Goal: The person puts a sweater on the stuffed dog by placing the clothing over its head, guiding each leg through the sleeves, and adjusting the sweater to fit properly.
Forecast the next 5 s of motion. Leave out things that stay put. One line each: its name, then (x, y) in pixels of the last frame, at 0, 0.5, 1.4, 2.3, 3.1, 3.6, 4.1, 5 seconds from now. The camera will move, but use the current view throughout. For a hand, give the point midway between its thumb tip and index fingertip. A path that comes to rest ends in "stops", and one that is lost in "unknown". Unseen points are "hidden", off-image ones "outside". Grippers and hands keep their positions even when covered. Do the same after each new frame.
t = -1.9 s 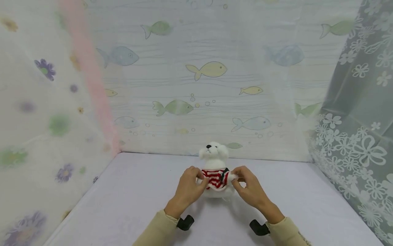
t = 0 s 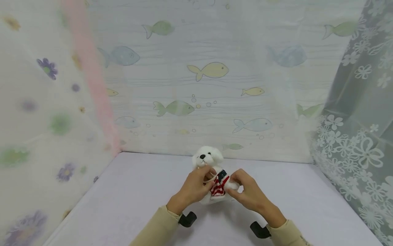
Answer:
white stuffed dog: (213, 174) (215, 174) (222, 178) (220, 173) (219, 171) (225, 173) stops
red and white striped sweater: (218, 184) (218, 183) (222, 192) (220, 182) (220, 182) (224, 186) (224, 188) (223, 183)
left hand: (213, 178) (208, 174) (212, 181) (217, 193) (212, 199) (212, 177) (214, 179) (215, 186)
right hand: (227, 186) (234, 188) (230, 182) (225, 191) (227, 199) (230, 180) (228, 180) (225, 182)

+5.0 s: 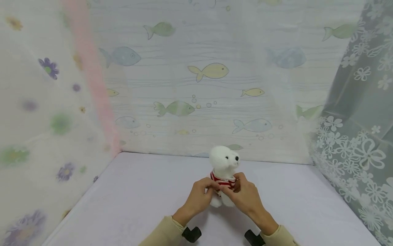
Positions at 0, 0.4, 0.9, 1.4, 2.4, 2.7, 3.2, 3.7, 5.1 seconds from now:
red and white striped sweater: (223, 183) (222, 185) (220, 185) (220, 187) (218, 179) (217, 180) (217, 176) (216, 177) (217, 181)
left hand: (215, 186) (211, 179) (210, 177) (209, 178) (210, 180) (206, 180) (208, 181) (207, 182) (215, 188)
right hand: (224, 182) (225, 182) (226, 181) (223, 183) (224, 187) (225, 186) (223, 186) (222, 187) (220, 194)

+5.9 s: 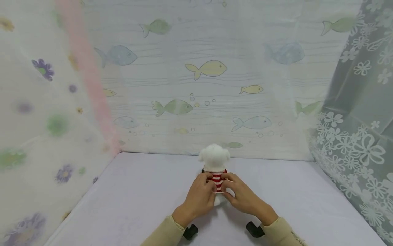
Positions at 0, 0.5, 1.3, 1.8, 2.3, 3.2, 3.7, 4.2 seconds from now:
left hand: (212, 191) (208, 186) (206, 192) (204, 190) (200, 190) (200, 195) (207, 182) (210, 188)
right hand: (221, 193) (223, 191) (226, 194) (226, 192) (228, 194) (228, 195) (218, 183) (223, 181)

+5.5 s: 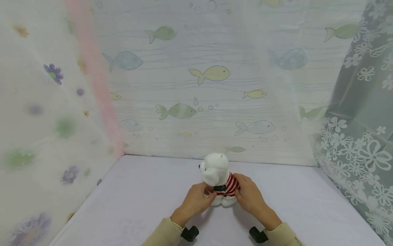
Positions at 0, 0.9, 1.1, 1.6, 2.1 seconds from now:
left hand: (213, 192) (204, 173) (206, 175) (208, 176) (211, 179)
right hand: (232, 182) (221, 180) (224, 178) (231, 176) (230, 177)

